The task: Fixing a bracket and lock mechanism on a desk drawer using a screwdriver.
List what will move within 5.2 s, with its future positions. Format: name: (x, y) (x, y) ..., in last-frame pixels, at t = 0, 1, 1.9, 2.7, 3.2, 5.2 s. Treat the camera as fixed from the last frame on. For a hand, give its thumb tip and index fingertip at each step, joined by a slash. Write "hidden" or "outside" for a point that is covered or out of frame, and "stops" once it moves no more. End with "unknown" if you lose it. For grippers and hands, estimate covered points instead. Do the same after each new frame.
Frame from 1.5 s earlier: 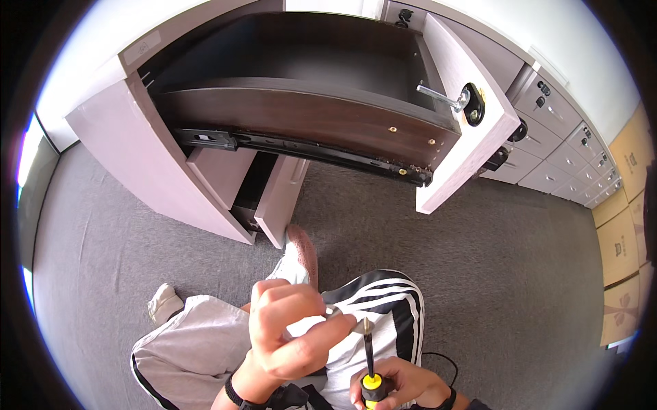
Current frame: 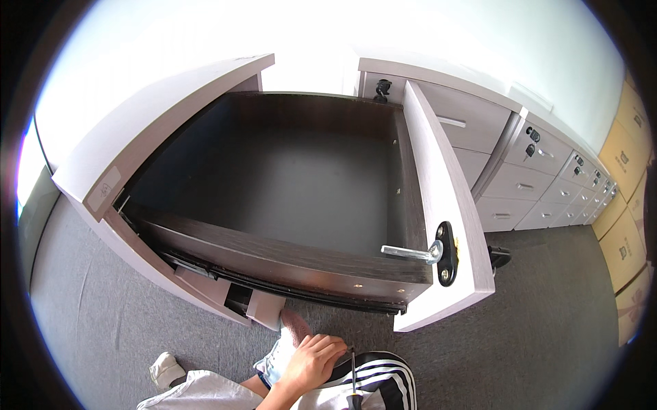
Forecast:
black and yellow screwdriver: (355, 398) (351, 390) (353, 390) (377, 399) (406, 369) (401, 352)
right hand: outside (356, 397)/(337, 408) (365, 394)/(333, 402) outside (379, 402)/(377, 383) (376, 375)/(379, 365)

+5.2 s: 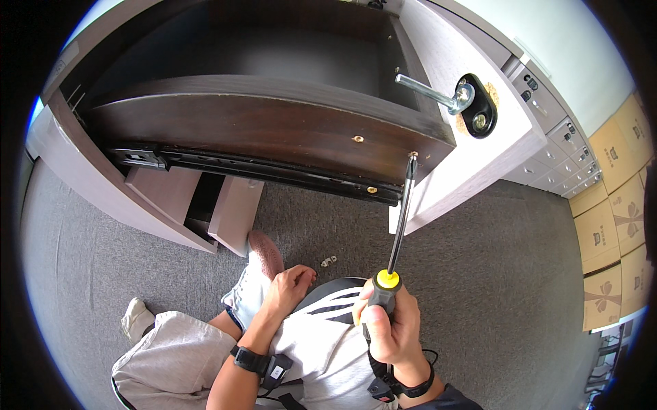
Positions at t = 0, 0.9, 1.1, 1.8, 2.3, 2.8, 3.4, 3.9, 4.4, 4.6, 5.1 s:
black and yellow screwdriver: (387, 279) (388, 283) (389, 282) (385, 297) (380, 307) (437, 297) (418, 310) (415, 307) (417, 306) (421, 305) hidden
small metal bracket: (328, 261) (328, 261) (328, 261) (328, 261) (328, 261) (328, 261) (328, 261) (321, 251) (313, 241) (242, 266) (132, 328)
right hand: (360, 306)/(361, 294) (363, 311)/(361, 296) (365, 309)/(361, 296) (378, 322)/(359, 312) (364, 335)/(353, 322) (418, 316)/(405, 296) (417, 324)/(433, 316) (416, 323)/(428, 318) (417, 321)/(428, 316) (422, 320)/(432, 314) (426, 315)/(435, 309)

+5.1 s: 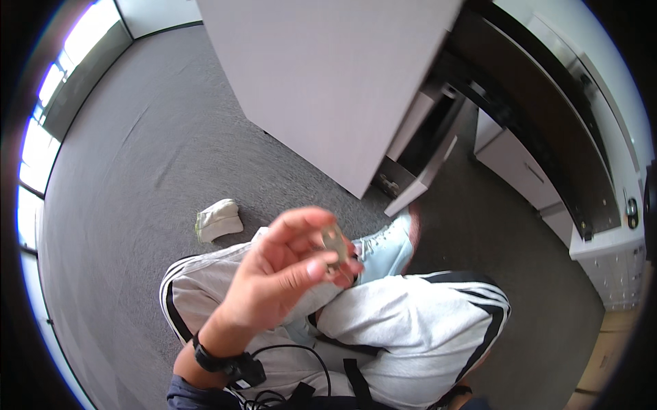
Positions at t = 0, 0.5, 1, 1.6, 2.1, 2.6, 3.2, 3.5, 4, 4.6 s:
small metal bracket: (334, 247) (343, 303) (335, 284) (310, 248) (294, 236) (306, 247) (308, 237) (315, 237) (330, 263) (343, 287)
left hand: (319, 261)/(327, 211) (321, 325)/(341, 271) (322, 299)/(341, 254) (295, 262)/(315, 218) (271, 231)/(302, 211) (293, 266)/(318, 218) (295, 235)/(320, 223) (301, 242)/(322, 216) (326, 291)/(339, 241) (343, 291)/(352, 289)
right hand: (474, 338)/(482, 336) (468, 334)/(476, 333) (466, 335)/(474, 334) (464, 335)/(471, 334) (462, 335)/(469, 334) (461, 334)/(468, 333) (461, 333)/(467, 332) (459, 333)/(465, 332) (458, 330)/(464, 328) (458, 325)/(463, 324)

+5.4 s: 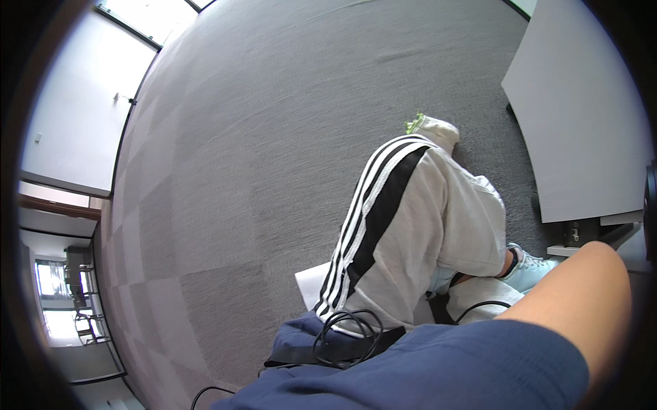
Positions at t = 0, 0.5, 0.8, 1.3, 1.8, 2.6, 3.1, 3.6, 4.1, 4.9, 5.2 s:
small metal bracket: hidden hidden (577, 386) (607, 324) (499, 255) hidden hidden hidden hidden hidden (501, 278)
small brass screw: hidden hidden hidden hidden (534, 310) (534, 310) (534, 310) hidden hidden (527, 349) hidden
left hand: outside outside (574, 388)/(579, 384) (613, 316)/(616, 320) (508, 251)/(505, 255) (480, 240)/(483, 229) (479, 235)/(476, 224) (483, 241)/(476, 230) (480, 243)/(474, 237) (499, 262)/(488, 265) (508, 272)/(501, 274)
right hand: (501, 370)/(504, 372) (490, 395)/(491, 397) (478, 393)/(479, 399) (478, 392)/(479, 398) (498, 358)/(518, 360) (488, 304)/(505, 292) (515, 293)/(533, 286) (503, 301)/(520, 289) (517, 327)/(531, 324) (525, 348)/(527, 351) (521, 348)/(522, 352)

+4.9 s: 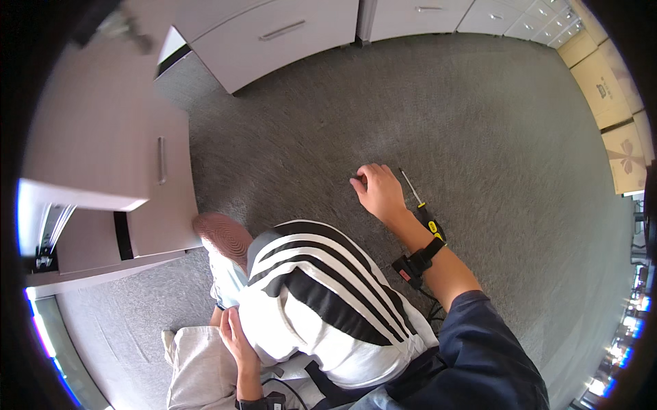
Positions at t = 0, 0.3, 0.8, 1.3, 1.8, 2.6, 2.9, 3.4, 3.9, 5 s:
small metal bracket: hidden (241, 307) (169, 324) (138, 358) (142, 345) (148, 340) (147, 342) (145, 341) (143, 346) (146, 349)
small brass screw: (356, 177) hidden hidden hidden hidden (142, 340) (147, 343) (146, 341) (147, 344) (149, 348)
left hand: (228, 309)/(239, 311) (229, 306)/(239, 302) (180, 329)/(161, 319) (148, 361)/(128, 353) (151, 349)/(131, 337) (161, 349)/(139, 338) (158, 349)/(139, 342) (158, 353)/(141, 345) (159, 358)/(141, 354) (156, 357)/(141, 346)
right hand: (357, 180)/(362, 173) (359, 184)/(364, 180) (294, 228)/(320, 226) (126, 381)/(139, 378) (140, 328)/(135, 314) (148, 345)/(141, 336) (151, 349)/(139, 324) (150, 347)/(136, 321) (152, 349)/(134, 325) (156, 353)/(141, 338)

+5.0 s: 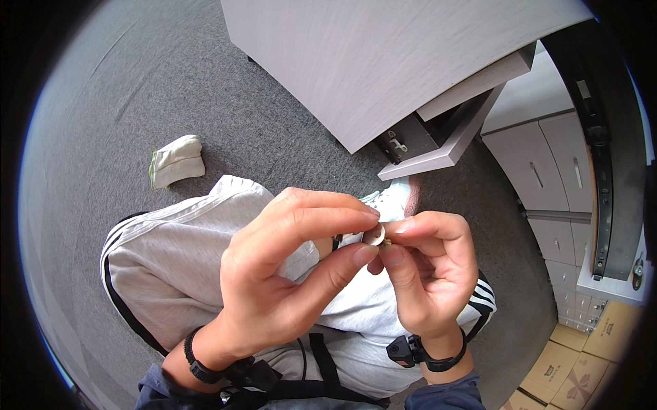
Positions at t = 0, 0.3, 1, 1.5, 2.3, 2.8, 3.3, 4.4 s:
left hand: (357, 252)/(361, 216) (361, 248)/(362, 225) (361, 251)/(363, 228) (368, 257)/(371, 233) (363, 256)/(369, 232) (362, 252)/(359, 235) unknown
right hand: (382, 256)/(398, 223) (385, 252)/(398, 221) (368, 258)/(374, 235) (374, 252)/(378, 230) (374, 257)/(378, 231) stops

